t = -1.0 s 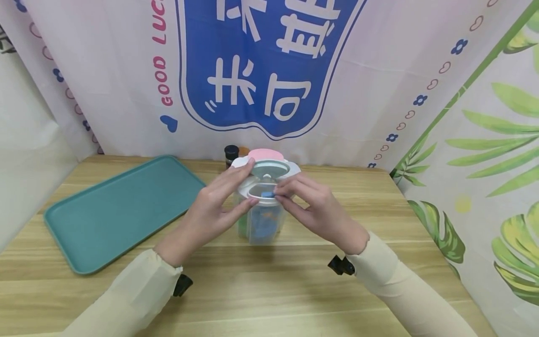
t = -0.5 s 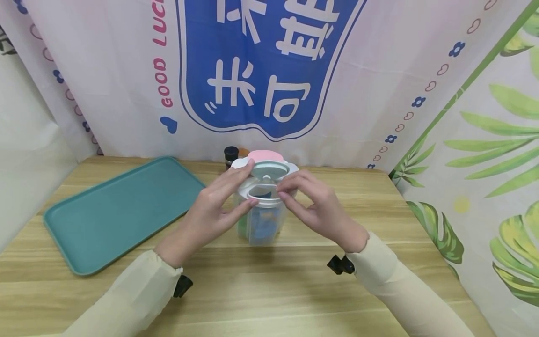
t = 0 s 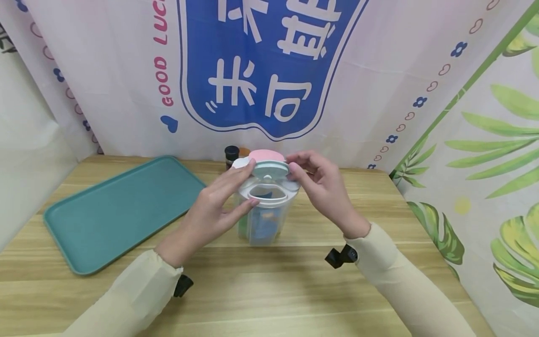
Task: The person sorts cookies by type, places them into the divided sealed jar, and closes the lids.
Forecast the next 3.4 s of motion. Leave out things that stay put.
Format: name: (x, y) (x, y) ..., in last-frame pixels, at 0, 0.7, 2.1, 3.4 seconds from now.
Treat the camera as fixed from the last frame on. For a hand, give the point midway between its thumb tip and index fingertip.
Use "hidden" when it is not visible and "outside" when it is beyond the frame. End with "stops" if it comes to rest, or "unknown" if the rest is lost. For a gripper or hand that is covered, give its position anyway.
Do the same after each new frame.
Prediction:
pale blue jar flip lid: (269, 171) (270, 172) (270, 184) (266, 191)
left hand: (249, 183) (249, 170) (250, 186) (249, 192)
right hand: (281, 166) (279, 170) (280, 188) (277, 198)

